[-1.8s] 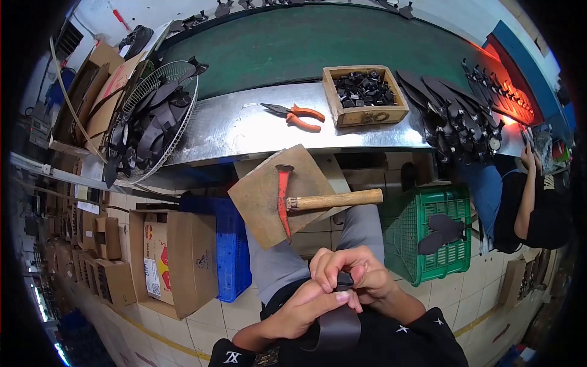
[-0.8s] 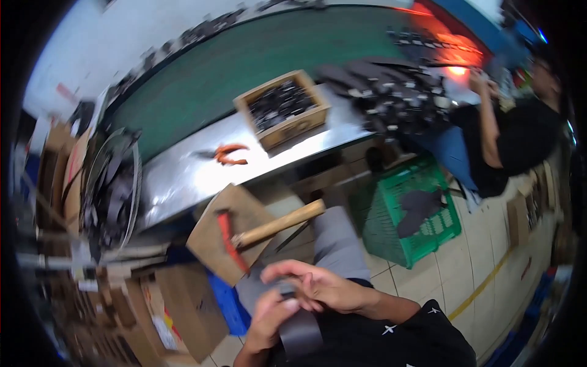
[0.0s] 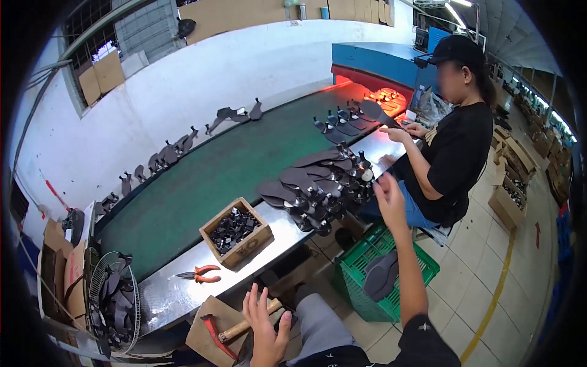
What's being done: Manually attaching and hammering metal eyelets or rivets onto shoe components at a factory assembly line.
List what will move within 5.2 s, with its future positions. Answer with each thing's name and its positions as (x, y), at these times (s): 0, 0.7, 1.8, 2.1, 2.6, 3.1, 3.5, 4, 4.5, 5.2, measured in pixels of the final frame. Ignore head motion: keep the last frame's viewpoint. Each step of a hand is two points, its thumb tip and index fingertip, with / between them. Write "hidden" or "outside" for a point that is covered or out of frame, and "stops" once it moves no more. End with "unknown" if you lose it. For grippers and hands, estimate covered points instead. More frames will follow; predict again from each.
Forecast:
red-headed hammer with wooden handle: (233, 332) (233, 332) (335, 323) (347, 318) (353, 274) (240, 316) (217, 314) (215, 318) (228, 318) (236, 325)
dark heeled shoe sole: hidden (183, 254) (179, 342) stops
small black heel tip with pin: hidden hidden hidden hidden (217, 264) (229, 339) (217, 338) (213, 340) (227, 345) (233, 351)
left hand: (289, 314)/(269, 290) (268, 307)/(208, 280) (214, 233)/(213, 229) (220, 231)/(220, 229) (215, 266)/(217, 263) (221, 348)/(223, 342) (209, 347)/(215, 342) (213, 348)/(219, 345) (228, 354)/(223, 351) (240, 357)/(227, 358)
right hand: (374, 188)/(384, 175) (223, 228)/(222, 215) (328, 331)/(328, 328) (330, 324)/(330, 323) (317, 286)/(313, 282) (236, 345)/(233, 329) (228, 343)/(222, 331) (222, 349)/(217, 332) (231, 349)/(228, 336) (239, 356)/(237, 341)

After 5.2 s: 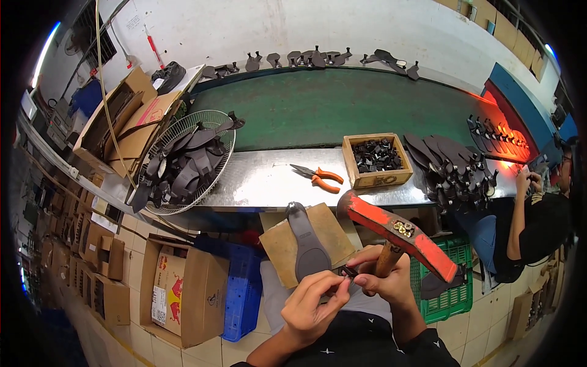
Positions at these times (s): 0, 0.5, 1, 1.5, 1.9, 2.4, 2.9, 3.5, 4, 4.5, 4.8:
red-headed hammer with wooden handle: (394, 246) (351, 208) (318, 213) (310, 223) (338, 212) (330, 233) (340, 232) (319, 232) (322, 258) stops
dark heeled shoe sole: (308, 246) (310, 251) (322, 270) (323, 273) (321, 271) (324, 273) (322, 275) (325, 308) (317, 346) (307, 361) (304, 364)
small black heel tip with pin: (347, 272) (327, 221) (307, 225) (309, 226) (310, 227) (310, 230) (311, 233) (324, 279) (346, 315) (374, 349) (355, 326)
left hand: (348, 282)/(339, 278) (300, 208)/(293, 200) (311, 233)/(305, 221) (313, 237)/(313, 222) (317, 232)/(315, 223) (315, 235)/(315, 225) (318, 247)/(277, 209) (328, 289)/(327, 283) (346, 333)/(358, 327) (356, 365)/(370, 361) outside
right hand: (352, 282)/(352, 264) (332, 227)/(333, 215) (316, 229)/(317, 221) (319, 233)/(319, 224) (342, 243)/(340, 229) (342, 257)/(342, 242) (351, 258)/(349, 244) (342, 250)/(337, 225) (351, 321)/(339, 310) (370, 354)/(361, 341) (370, 360)/(357, 346)

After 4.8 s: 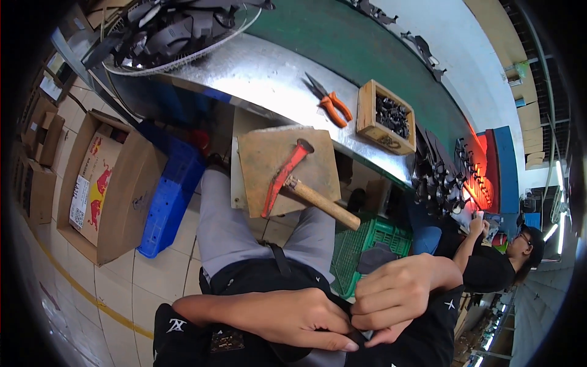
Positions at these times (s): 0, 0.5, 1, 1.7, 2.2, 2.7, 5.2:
orange-handled pliers: (328, 100) (325, 104) (393, 233) (368, 246) (373, 254) (389, 261) (318, 92)
dark heeled shoe sole: (330, 354) (324, 304) (342, 307) (348, 298) (340, 298) (356, 316) hidden
small black heel tip with pin: (352, 295) (322, 242) (327, 251) (328, 246) (329, 244) (337, 263) hidden
left hand: (343, 354)/(347, 348) (328, 265)/(313, 264) (334, 269)/(335, 277) (337, 262)/(338, 264) (335, 260)/(334, 263) (342, 284)/(341, 294) (262, 125)/(256, 109)
right hand: (369, 339)/(359, 321) (321, 114)/(334, 110) (372, 257)/(363, 254) (374, 268)/(374, 241) (363, 287)/(377, 256) (390, 294)/(390, 257) unknown

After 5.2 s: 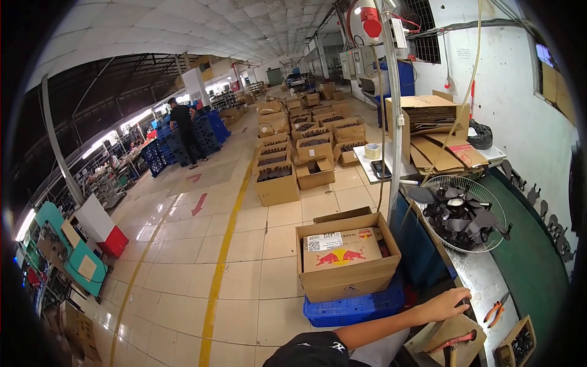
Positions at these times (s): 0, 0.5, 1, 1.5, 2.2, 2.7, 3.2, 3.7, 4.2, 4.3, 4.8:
red-headed hammer with wooden handle: (449, 349) (449, 349) (447, 361) outside hidden hidden (495, 366) (478, 334) (473, 336) (483, 337) outside
dark heeled shoe sole: hidden hidden (468, 347) outside outside outside (448, 351) (432, 366) stops
small black heel tip with pin: hidden hidden hidden hidden (532, 327) outside (485, 355) (474, 346) (465, 339) stops
left hand: (466, 309)/(468, 299) (480, 340)/(491, 314) (445, 344)/(449, 334) (475, 345)/(487, 332) (531, 327)/(533, 325) outside (475, 332)/(477, 324) (460, 342)/(467, 333) (458, 341)/(465, 334) (460, 341)/(466, 334) (450, 351)/(475, 313)

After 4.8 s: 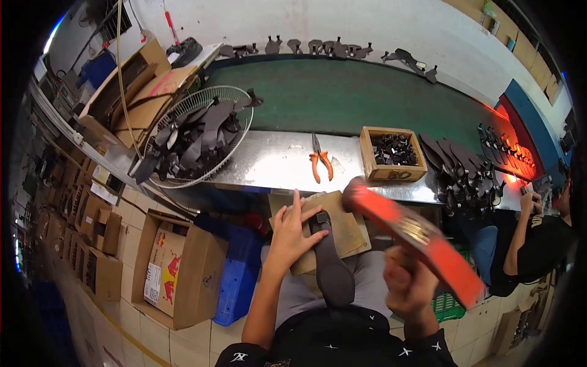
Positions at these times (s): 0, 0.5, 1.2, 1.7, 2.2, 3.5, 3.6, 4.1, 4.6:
red-headed hammer with wooden handle: (411, 243) (369, 219) (335, 247) (335, 247) (335, 247) (433, 288) (430, 280) (421, 260) (477, 223)
dark heeled shoe sole: (330, 261) (331, 266) (347, 347) (344, 360) (202, 150) (214, 138) stops
dark heeled shoe sole: hidden hidden hidden hidden (472, 156) (345, 264) stops
small black heel tip with pin: (321, 218) (323, 222) (354, 313) (368, 334) hidden hidden hidden hidden hidden
left hand: (325, 235)/(298, 190) (322, 228)/(318, 215) (352, 326)/(358, 319) (355, 349)/(359, 345) (152, 149)/(137, 151) (344, 177)/(348, 162) (370, 154)/(372, 149) (366, 146)/(369, 145) (406, 214)/(394, 200)
right hand: (369, 264)/(370, 233) (364, 245)/(363, 228) (361, 320)/(343, 306) (371, 339)/(377, 317) (458, 166)/(465, 157) (408, 291)/(405, 289) (406, 287)/(400, 287) (401, 264)/(397, 261) (434, 228)/(430, 214)

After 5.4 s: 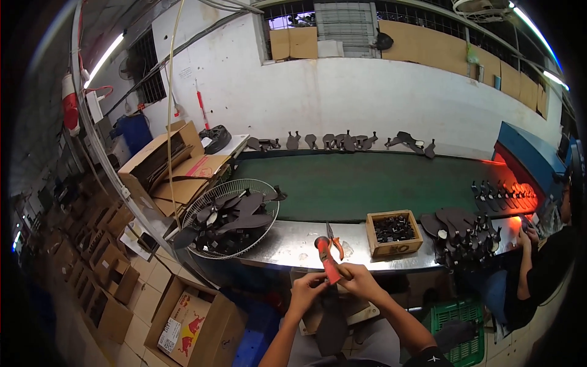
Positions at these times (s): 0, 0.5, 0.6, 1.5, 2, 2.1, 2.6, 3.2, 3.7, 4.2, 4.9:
red-headed hammer with wooden handle: (332, 266) (321, 280) (322, 281) (387, 284) (362, 283) (375, 274) (353, 297) (353, 297) (353, 297) (353, 296) (402, 345)
dark heeled shoe sole: (331, 321) (335, 324) (335, 324) (334, 321) (335, 323) (337, 324) (344, 360) (234, 280) (243, 209) stops
dark heeled shoe sole: hidden hidden hidden hidden hidden hidden hidden hidden (455, 216) (319, 335) (319, 316)
small black heel tip with pin: hidden hidden hidden (330, 283) (332, 286) (332, 292) (350, 331) hidden hidden hidden hidden
left hand: (327, 282)/(326, 273) (328, 288)/(322, 282) (329, 286)/(322, 280) (334, 292)/(315, 265) (332, 292)/(329, 281) (333, 298)/(332, 291) (351, 340)/(359, 343) (218, 229)/(222, 227) (284, 242)/(268, 224) (330, 304)/(302, 272) (381, 223)/(381, 219)
right hand: (337, 279)/(337, 273) (337, 287)/(330, 277) (337, 287)/(331, 277) (368, 304)/(367, 285) (363, 295)/(363, 284) (372, 291)/(371, 278) (356, 321)/(345, 313) (424, 276)/(421, 275) (463, 208)/(467, 210) (360, 303)/(368, 274) (395, 346)/(393, 348)

